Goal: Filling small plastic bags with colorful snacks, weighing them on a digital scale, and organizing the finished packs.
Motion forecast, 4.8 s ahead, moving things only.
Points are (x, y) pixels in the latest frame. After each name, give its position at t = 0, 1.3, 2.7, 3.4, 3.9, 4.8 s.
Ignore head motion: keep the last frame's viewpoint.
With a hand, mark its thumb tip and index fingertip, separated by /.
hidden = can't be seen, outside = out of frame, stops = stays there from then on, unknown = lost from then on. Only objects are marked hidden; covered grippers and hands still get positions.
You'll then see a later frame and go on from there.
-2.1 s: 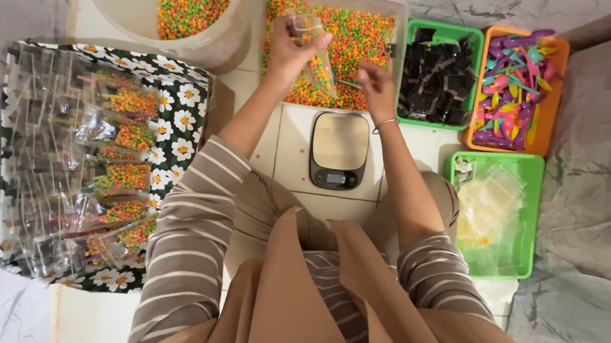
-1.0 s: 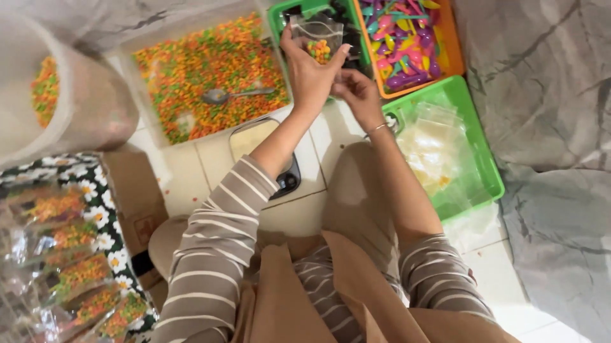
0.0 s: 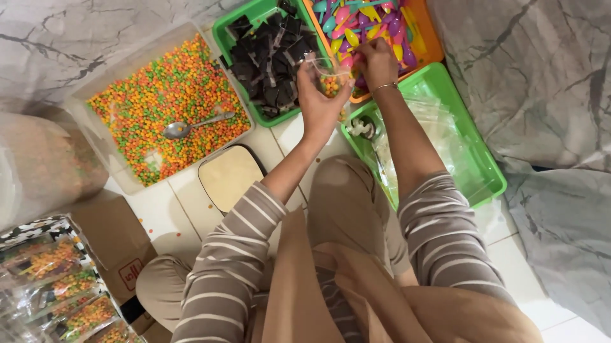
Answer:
clear zip bag of colorful snacks: (330, 80) (316, 116) (287, 205) (282, 208) (272, 188) (254, 189)
purple plastic spoon: hidden (333, 116) (284, 284) (286, 218) (293, 200) (273, 197)
left hand: (350, 84)/(313, 56) (343, 125)/(300, 78) (312, 195)/(239, 189) (312, 186)/(237, 178) (249, 189)/(249, 172) (223, 189)/(232, 174)
right hand: (360, 65)/(358, 51) (367, 114)/(362, 107) (312, 273)/(295, 284) (303, 210)/(299, 213) (326, 187)/(331, 192) (300, 181)/(316, 187)

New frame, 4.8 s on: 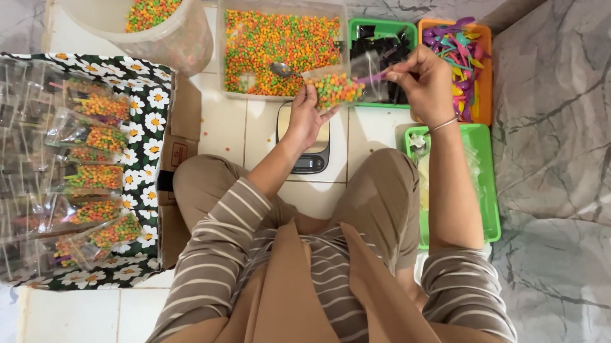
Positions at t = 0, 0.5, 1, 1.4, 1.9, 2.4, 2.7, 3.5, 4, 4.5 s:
clear zip bag of colorful snacks: (344, 84) (331, 90) (317, 97) (322, 96) (318, 94) (316, 93) (319, 93) (308, 82) (307, 73) (327, 70)
purple plastic spoon: (368, 79) (342, 90) (334, 105) (325, 96) (323, 96) (323, 97) (318, 90) (304, 77) (315, 73) (337, 56)
left hand: (310, 87)/(320, 83) (297, 69)/(317, 75) (293, 71)/(305, 80) (294, 72)/(305, 76) (289, 76)/(301, 65) (283, 69)/(294, 66) (286, 67)/(298, 65) (273, 61)/(291, 63) (270, 61)/(307, 61) (307, 84)/(301, 60)
right hand: (390, 76)/(407, 73) (362, 96)/(360, 96) (355, 125)/(351, 122) (343, 104)/(340, 105) (343, 109)/(349, 115) (345, 113)/(350, 121) (332, 101)/(347, 118) (327, 85)/(324, 86) (327, 75)/(322, 66) (351, 47)/(352, 42)

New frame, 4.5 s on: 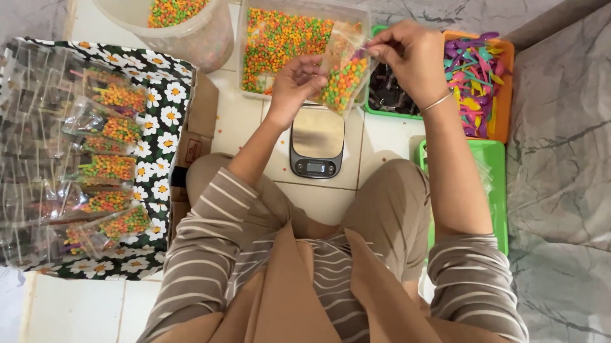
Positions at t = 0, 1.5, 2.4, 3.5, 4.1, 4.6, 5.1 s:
clear zip bag of colorful snacks: (345, 71) (335, 107) (323, 124) (321, 115) stops
purple plastic spoon: (355, 58) (344, 99) (328, 113) (321, 108) stops
left hand: (324, 84)/(320, 59) (342, 118)/(344, 99) (330, 103)/(323, 103) (241, 104)/(240, 98) stops
right hand: (373, 50)/(375, 45) (364, 88)/(364, 82) (339, 109)/(344, 108) (358, 101)/(360, 94) (395, 123)/(398, 124) (348, 105)/(351, 104) (335, 96)/(341, 99)

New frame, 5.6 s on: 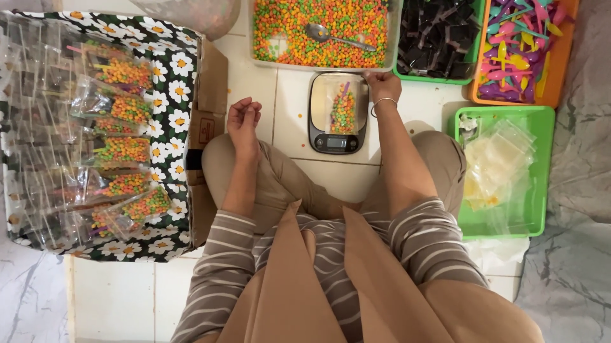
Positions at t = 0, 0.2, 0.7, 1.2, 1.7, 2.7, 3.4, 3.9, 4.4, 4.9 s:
clear zip bag of colorful snacks: (344, 105) (344, 105) (345, 106) (343, 106) (342, 98) (424, 46) (422, 39) (423, 36) (433, 35) (448, 66)
small dark sachet: hidden hidden hidden hidden hidden hidden hidden (448, 13) (481, 2) (471, 54)
left hand: (252, 108)/(250, 100) (253, 108)/(250, 99) (256, 108)/(255, 100) (263, 109)/(262, 101) (354, 120)/(315, 72) (435, 71)/(398, 28) (433, 66)/(397, 21) (432, 64)/(400, 21) (436, 63)/(409, 12) (446, 89)/(424, 33)
right hand: (365, 74)/(371, 79) (359, 75)/(365, 78) (352, 80)/(357, 79) (348, 79)/(352, 78) (366, 86)/(368, 84) (461, 51)/(462, 47) (450, 28)/(452, 25) (440, 19)/(447, 13) (485, 10)/outside (477, 53)/(491, 31)

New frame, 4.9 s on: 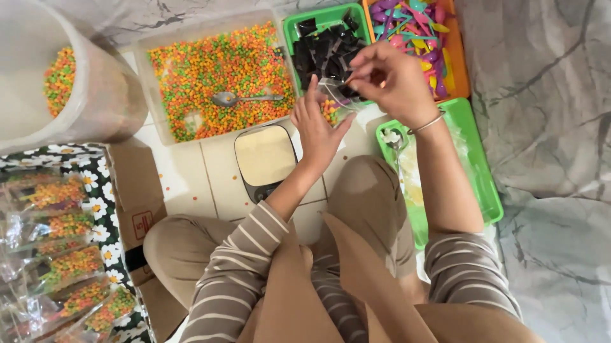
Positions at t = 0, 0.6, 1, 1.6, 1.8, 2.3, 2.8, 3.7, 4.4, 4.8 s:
clear zip bag of colorful snacks: (333, 104) (318, 145) (312, 165) (312, 196) (309, 202) (321, 198) (320, 191) (317, 194) (316, 187) (291, 186)
small dark sachet: (349, 88) (315, 152) (308, 168) (311, 185) (310, 188) (316, 183) (317, 179) (313, 179) (310, 174) (291, 171)
left hand: (354, 115)/(312, 79) (347, 151)/(290, 121) (336, 159)/(280, 129) (314, 175)/(308, 168) (316, 173)/(306, 171) (328, 193)/(317, 180) (314, 182)/(303, 178) (301, 173)/(300, 169) (299, 168)/(296, 164) (279, 175)/(270, 173)
right hand: (355, 85)/(355, 66) (338, 147)/(337, 146) (329, 174)/(324, 163) (328, 186)/(331, 178) (329, 190)/(331, 184) (339, 179)/(334, 177) (334, 178)/(328, 173) (316, 164)/(314, 156) (312, 161)/(308, 156) (308, 150)/(308, 144)

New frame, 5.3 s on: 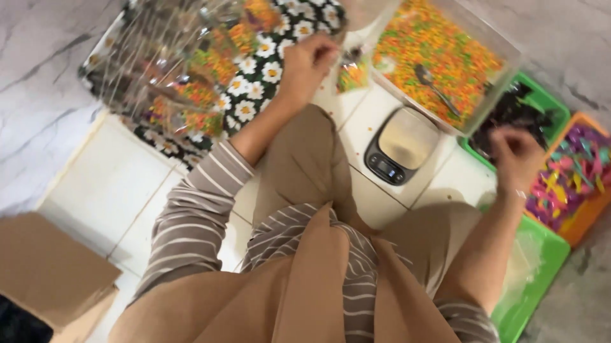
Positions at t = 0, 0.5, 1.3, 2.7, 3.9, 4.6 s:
clear zip bag of colorful snacks: (352, 69) (165, 83) (200, 102) hidden hidden hidden
small dark sachet: (353, 54) (272, 73) (190, 92) hidden hidden hidden
empty clear zip bag: hidden hidden hidden hidden (503, 244) (527, 259)
left hand: (331, 58)/(335, 52) (170, 84)/(168, 76) (183, 134)/(225, 109) (255, 90)/(254, 41) (322, 110)/(319, 107) (346, 111)/(341, 104)
right hand: (498, 136)/(499, 133) (475, 186)/(478, 190) (466, 178)/(468, 182) (452, 190)/(452, 193) (493, 247)/(521, 256) (539, 281)/(538, 284)

